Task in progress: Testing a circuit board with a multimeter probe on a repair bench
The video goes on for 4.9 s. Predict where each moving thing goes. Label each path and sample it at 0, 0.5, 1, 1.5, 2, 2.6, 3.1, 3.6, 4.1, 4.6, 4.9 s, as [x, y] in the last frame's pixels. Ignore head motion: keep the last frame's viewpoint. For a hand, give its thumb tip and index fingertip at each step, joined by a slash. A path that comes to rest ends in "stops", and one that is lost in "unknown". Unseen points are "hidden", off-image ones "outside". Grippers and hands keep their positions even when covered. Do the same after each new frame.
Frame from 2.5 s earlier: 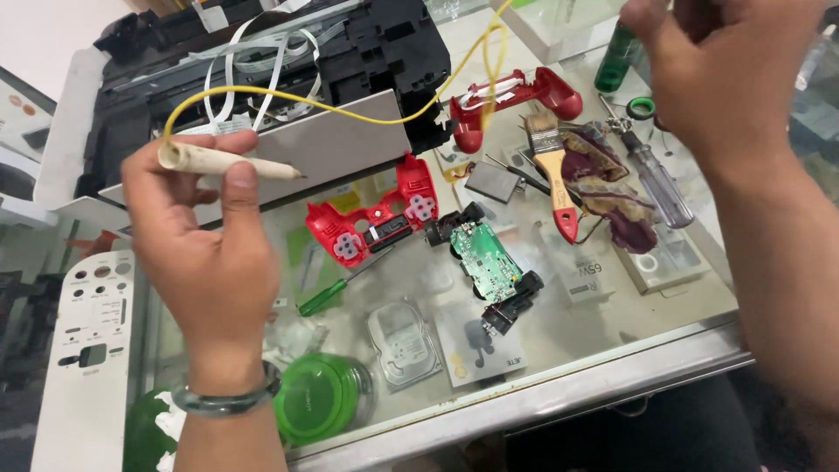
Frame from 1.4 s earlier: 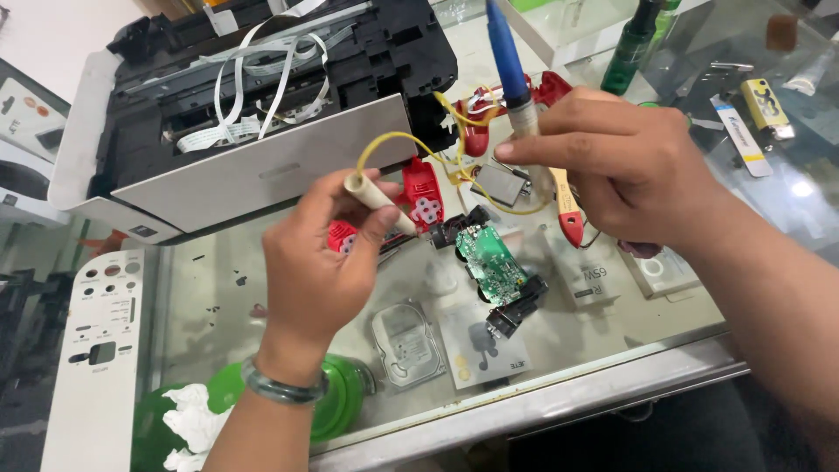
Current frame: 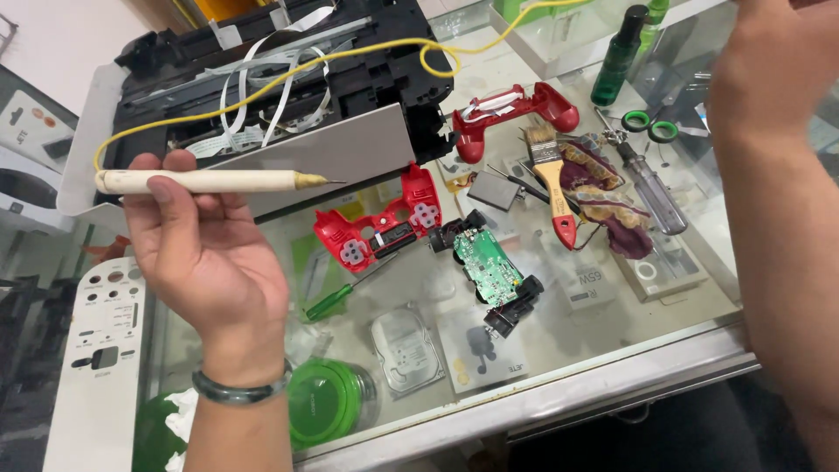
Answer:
white test probe with yellow lead: [212, 181] [264, 174] [391, 207] [395, 217] [365, 191] [388, 259] [455, 259] [536, 168] [575, 117] [576, 141] [562, 102]
blue-tipped clear test probe: hidden [626, 40] [520, 180] [522, 189] [565, 189] [527, 155] [468, 207] [468, 207] [465, 210] [388, 224] [396, 213]
left hand: [160, 183]/[146, 166] [238, 175]/[213, 154] [382, 208]/[378, 181] [376, 215]/[365, 170] [324, 181]/[318, 174] [371, 250]/[373, 215] [462, 272]/[435, 238] [398, 231]/[437, 210] [442, 234]/[458, 230] [361, 190]/[374, 180] [354, 190]/[367, 189]
right hand: outside outside/[663, 2] [512, 168]/[544, 185] [520, 185]/[508, 193] [518, 154]/[576, 167] [508, 170]/[498, 153] [514, 240]/[496, 225] [521, 193]/[557, 189] [593, 156]/[594, 142] [561, 153]/[569, 173] [546, 102]/[560, 122]

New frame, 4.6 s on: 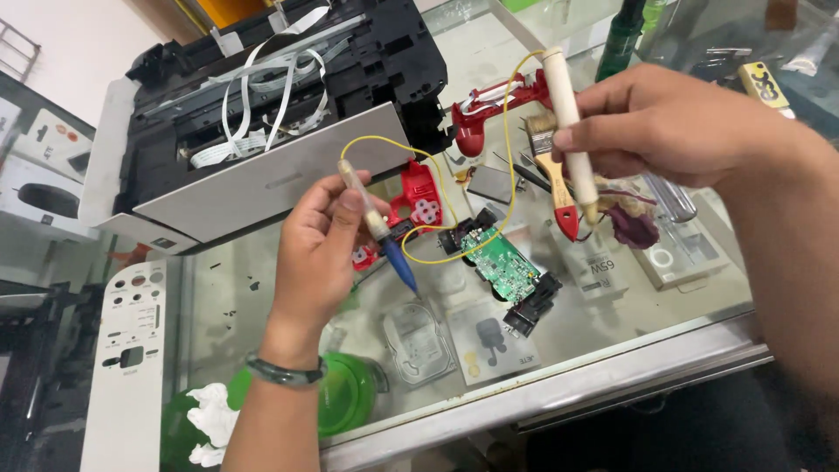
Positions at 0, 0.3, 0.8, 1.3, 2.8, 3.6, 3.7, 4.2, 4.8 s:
white test probe with yellow lead: [570, 131] [552, 92] [517, 151] [516, 158] [507, 175] stops
blue-tipped clear test probe: [376, 226] [382, 215] [423, 223] [421, 218] [432, 230] [417, 225] [418, 226] [423, 227] [425, 227]
left hand: [354, 192]/[369, 180] [347, 192]/[361, 190] [405, 214]/[412, 205] [413, 216]/[393, 184] [418, 219]/[413, 191] [403, 211]/[399, 183] [403, 211]/[399, 183] [410, 215]/[404, 185] [412, 216]/[407, 187]
right hand: [555, 144]/[565, 164] [535, 93]/[551, 113] [496, 149]/[498, 180] [494, 156]/[499, 183] [492, 164]/[508, 196] [491, 166]/[505, 197] stops

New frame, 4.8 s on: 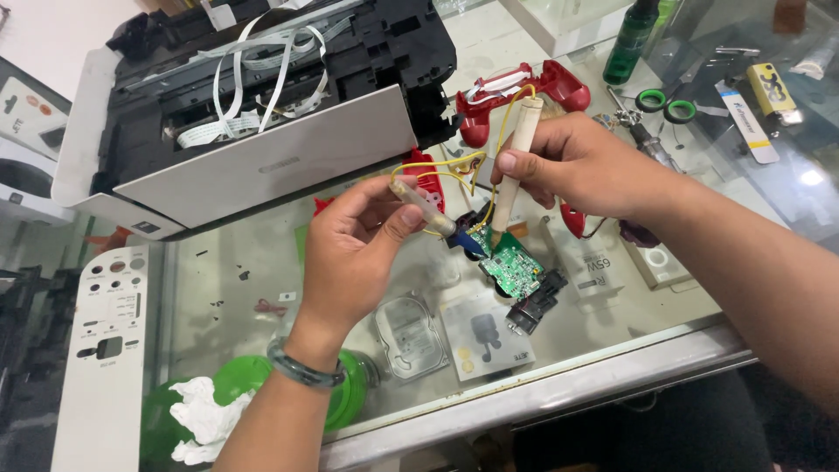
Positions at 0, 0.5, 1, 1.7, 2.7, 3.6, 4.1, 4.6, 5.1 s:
white test probe with yellow lead: [515, 167] [513, 172] [513, 171] [513, 175] [517, 182] [523, 181] [519, 182] [518, 191] [517, 191]
blue-tipped clear test probe: [437, 219] [432, 220] [435, 223] [446, 227] [451, 234] [461, 238] stops
left hand: [418, 208]/[413, 176] [414, 205]/[406, 174] [415, 208]/[409, 175] [424, 216]/[417, 183] [430, 222]/[426, 188] [440, 228]/[436, 197] [446, 229]/[440, 196] [443, 227]/[438, 192] [447, 230]/[442, 198]
right hand: [499, 157]/[510, 190] [499, 165]/[507, 196] [501, 165]/[511, 197] [499, 166]/[518, 200] [497, 182]/[528, 208] [503, 172]/[535, 202] [498, 180]/[532, 208] [496, 186]/[537, 213] [496, 185]/[530, 211]

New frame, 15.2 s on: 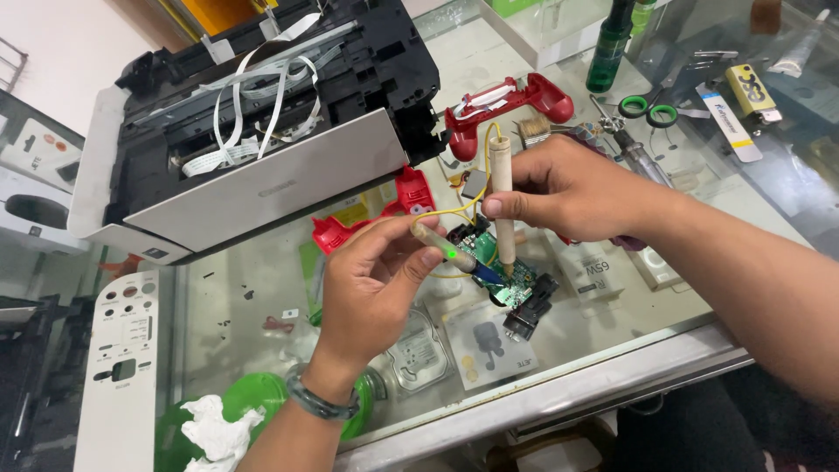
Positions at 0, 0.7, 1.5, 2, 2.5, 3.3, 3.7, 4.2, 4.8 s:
white test probe with yellow lead: [503, 205] [504, 206] [503, 206] [509, 198] [507, 198] [509, 186] [508, 191] stops

